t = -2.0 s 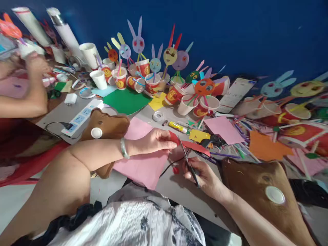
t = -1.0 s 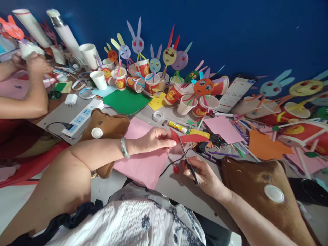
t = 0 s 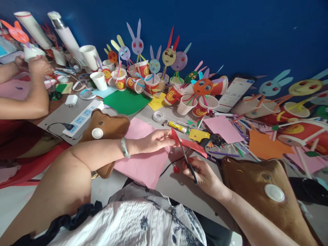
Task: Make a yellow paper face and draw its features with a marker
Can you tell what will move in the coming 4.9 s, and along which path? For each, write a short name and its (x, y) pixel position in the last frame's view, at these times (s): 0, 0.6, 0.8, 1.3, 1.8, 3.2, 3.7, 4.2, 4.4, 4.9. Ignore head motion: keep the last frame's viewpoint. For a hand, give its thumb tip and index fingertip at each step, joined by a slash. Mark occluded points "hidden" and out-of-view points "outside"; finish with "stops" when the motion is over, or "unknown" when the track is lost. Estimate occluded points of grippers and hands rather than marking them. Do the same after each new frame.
red paper sheet: (189, 143) (188, 144) (188, 144) (186, 142) (181, 135) (182, 142) stops
left hand: (179, 143)/(178, 145) (179, 141)/(174, 143) (178, 139)/(170, 141) (177, 136)/(170, 138) (173, 140)/(169, 140) (176, 148)/(173, 147) stops

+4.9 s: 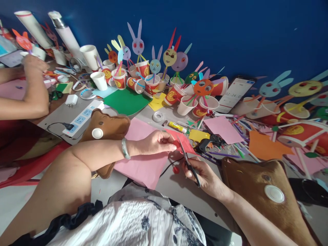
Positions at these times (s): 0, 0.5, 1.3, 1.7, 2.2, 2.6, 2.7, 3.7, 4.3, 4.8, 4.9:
right hand: (183, 171)/(188, 176) (184, 171)/(187, 176) (183, 170)/(186, 176) (183, 171)/(187, 175) (182, 172)/(188, 177) (181, 171)/(187, 176) (182, 171)/(187, 176) (183, 173)/(181, 174) (183, 172)/(183, 175) stops

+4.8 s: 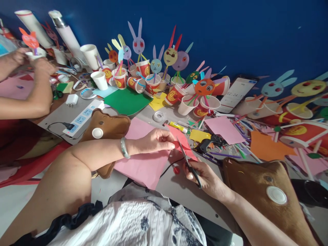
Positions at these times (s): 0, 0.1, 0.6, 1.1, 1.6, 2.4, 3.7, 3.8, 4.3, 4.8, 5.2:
black-handled scissors: (187, 162) (187, 162) (187, 162) (187, 162) (204, 161) (210, 148) (256, 189) (256, 188) (252, 192) (249, 191) (248, 183)
red paper sheet: (181, 142) (181, 141) (181, 141) (180, 140) (183, 141) (189, 152) (220, 178) (219, 177) (219, 178) (217, 179) (213, 177)
left hand: (176, 147)/(173, 147) (176, 147)/(173, 147) (177, 146)/(173, 147) (176, 144)/(172, 145) (175, 141)/(169, 142) (179, 156)/(173, 154) (174, 179)/(177, 177) (173, 181)/(174, 177) (170, 176)/(163, 172) (171, 174)/(165, 169) (173, 175)/(166, 171)
right hand: (183, 172)/(184, 176) (183, 173)/(185, 177) (183, 173)/(186, 177) (184, 172)/(185, 177) (190, 165)/(197, 168) (205, 158)/(208, 160) (228, 186)/(246, 200) (229, 187)/(245, 200) (226, 189)/(241, 198) (223, 190)/(239, 201) (221, 181)/(237, 192)

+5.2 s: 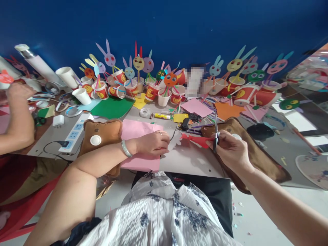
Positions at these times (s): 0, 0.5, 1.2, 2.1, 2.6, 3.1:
black-handled scissors: (216, 134) (205, 113) (187, 111) (181, 122) (187, 117) (188, 116)
red paper sheet: (196, 141) (187, 129) (170, 127) (167, 128) (165, 132) (167, 129)
left hand: (169, 152)/(164, 153) (173, 144)/(168, 139) (167, 120)/(164, 125) (168, 123)/(164, 126) (168, 123)/(165, 127) (162, 117)/(165, 125)
right hand: (201, 140)/(213, 144) (191, 124)/(197, 123) (180, 118)/(181, 125) (174, 131)/(180, 135) (177, 127)/(180, 134) (181, 124)/(183, 130)

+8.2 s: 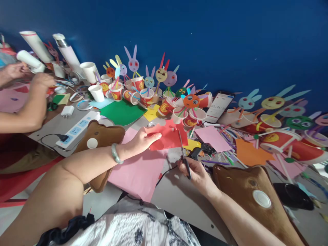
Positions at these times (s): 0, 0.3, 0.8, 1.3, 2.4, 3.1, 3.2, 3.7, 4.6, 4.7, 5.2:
black-handled scissors: (184, 156) (184, 156) (184, 156) (186, 156) (184, 156) (187, 154) (189, 154) (183, 155) (177, 167) (179, 165) (194, 156)
red paper sheet: (167, 136) (167, 138) (167, 138) (170, 136) (168, 140) (160, 126) (157, 122) (150, 122) (155, 122) stops
narrow red paper strip: hidden hidden hidden hidden (186, 144) (181, 150) (181, 150) (180, 147) (170, 160) (170, 162) (168, 142)
left hand: (163, 134)/(164, 137) (164, 136)/(164, 141) (166, 141)/(163, 136) (169, 151)/(167, 144) (173, 155)/(167, 162) (166, 140)/(164, 150) (163, 135)/(161, 145) (156, 120)/(156, 134) (174, 164)/(172, 158) (173, 163)/(169, 162) (169, 146)/(163, 147)
right hand: (177, 163)/(183, 172) (177, 162)/(183, 171) (176, 162)/(185, 172) (179, 160)/(184, 169) (179, 161)/(184, 172) (180, 157)/(187, 168) (181, 157)/(189, 167) (183, 157)/(185, 156) (171, 169)/(180, 172) (172, 168)/(181, 171) (182, 161)/(185, 162)

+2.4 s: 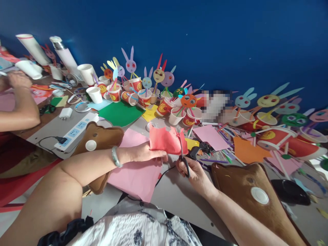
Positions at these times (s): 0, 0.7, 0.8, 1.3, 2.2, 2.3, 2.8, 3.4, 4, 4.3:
black-handled scissors: (183, 156) (186, 154) (188, 153) (182, 154) (176, 167) (178, 164) (192, 155) (184, 157) (179, 161) (179, 161)
red paper sheet: (166, 140) (158, 127) (155, 122) (148, 122) (153, 122) stops
narrow red paper strip: (184, 143) (179, 149) (179, 149) (178, 146) (168, 160) (169, 162) (167, 142) (165, 135) (167, 140) (167, 140)
left hand: (171, 154)/(166, 162) (164, 140)/(162, 150) (162, 135)/(160, 145) (154, 120)/(154, 134) (173, 164)/(170, 158) (172, 163)/(167, 161) (167, 146)/(161, 147) (162, 138)/(158, 138) (162, 142)/(160, 141) (161, 143)/(160, 141)
right hand: (178, 160)/(183, 171) (178, 157)/(186, 168) (179, 157)/(187, 166) (182, 157)/(183, 156) (170, 168)/(179, 171) (170, 167)/(180, 171) (180, 160)/(184, 161) (175, 162)/(189, 169) (172, 166)/(190, 171) (172, 166)/(190, 171)

